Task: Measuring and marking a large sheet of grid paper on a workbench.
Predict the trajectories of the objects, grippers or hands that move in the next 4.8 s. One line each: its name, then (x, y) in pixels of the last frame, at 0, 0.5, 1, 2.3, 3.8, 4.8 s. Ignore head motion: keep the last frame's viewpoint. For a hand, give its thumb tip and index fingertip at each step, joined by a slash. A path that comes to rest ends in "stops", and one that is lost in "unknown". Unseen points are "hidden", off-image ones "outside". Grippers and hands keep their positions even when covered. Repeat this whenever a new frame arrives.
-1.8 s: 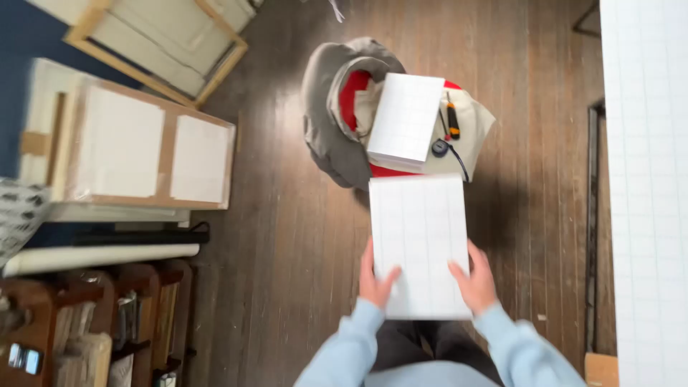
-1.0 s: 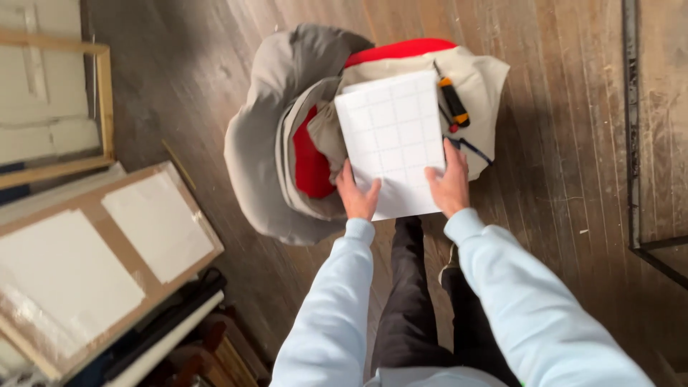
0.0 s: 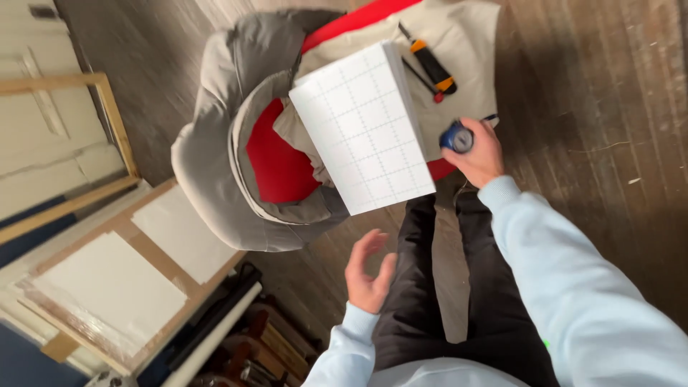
blue tape measure: (457, 138) (553, 323) outside outside outside outside
left hand: (390, 256)/(374, 231) outside outside outside outside outside
right hand: (445, 151)/(461, 121) outside outside outside outside outside

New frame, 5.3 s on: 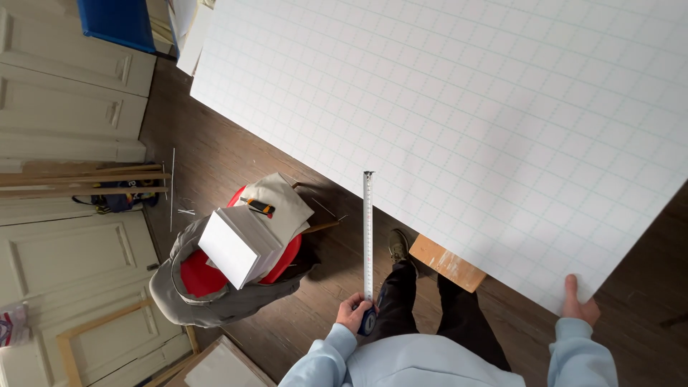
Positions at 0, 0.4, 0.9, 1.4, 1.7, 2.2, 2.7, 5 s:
blue tape measure: (368, 254) (382, 246) (366, 242) (256, 266) (246, 280) (249, 314) (210, 284) outside
large white grid board: (462, 113) (473, 122) (472, 129) stops
black pencil with red topper: (256, 215) (256, 215) (256, 215) (256, 215) (256, 215) (251, 216) (260, 232) hidden
left hand: (369, 302)/(373, 302) (384, 293)/(390, 293) (391, 289)/(395, 286) (291, 285)/(293, 283) (262, 304)/(262, 303) (252, 323)/(254, 322) (218, 294)/(222, 291) unknown
right hand: (571, 278)/(577, 285) (572, 280)/(589, 287) (465, 282)/(465, 277) (363, 276)/(365, 272) (263, 240)/(268, 235) (249, 219)/(254, 222) (254, 224)/(259, 220) outside

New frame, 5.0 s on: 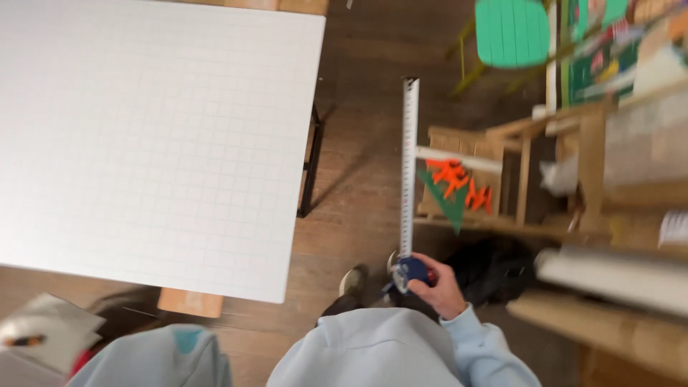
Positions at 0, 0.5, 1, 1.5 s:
blue tape measure: (407, 188) (255, 175) (190, 212) (208, 244)
right hand: (410, 285)/(404, 261) (323, 209)/(314, 197) (228, 185)/(218, 188) (187, 202)/(183, 215)

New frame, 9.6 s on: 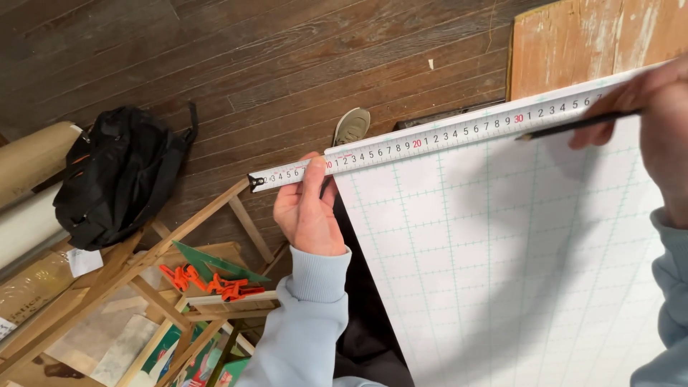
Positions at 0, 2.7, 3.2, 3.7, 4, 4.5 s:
blue tape measure: (441, 139) (408, 148) (400, 151) (409, 151) (431, 144) (430, 143)
black pencil with red topper: (586, 123) (580, 175) (586, 173) (589, 172) (581, 173) (575, 174)
left hand: (314, 165)/(315, 157) (315, 166)/(315, 156) (318, 166)/(320, 155) (419, 185)/(423, 161) (415, 167)/(405, 153) (401, 164)/(405, 143)
right hand: (646, 68)/(628, 86) (529, 131)/(552, 140) unknown

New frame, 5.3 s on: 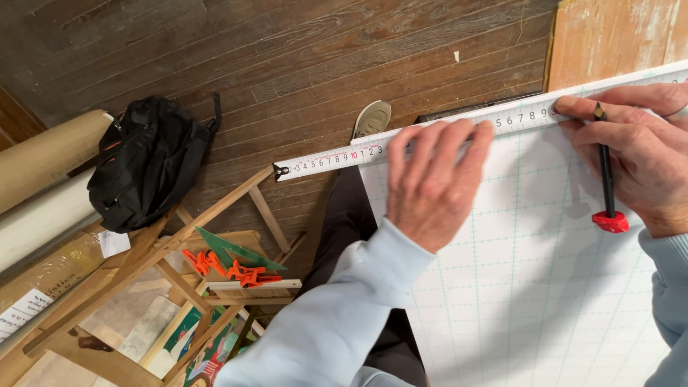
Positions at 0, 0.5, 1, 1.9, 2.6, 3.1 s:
blue tape measure: (500, 123) (415, 143) (413, 148) stops
black pencil with red topper: (606, 170) (610, 173) (648, 110) (632, 99) stops
left hand: (475, 149)/(485, 123) (520, 138)/(536, 103) (518, 138)/(529, 113) (515, 137)/(525, 113) stops
right hand: (568, 123)/(585, 133) (562, 128)/(581, 128) (612, 100)/(609, 99) (567, 110)/(584, 97) (567, 113)/(580, 98) (565, 116)/(577, 100)

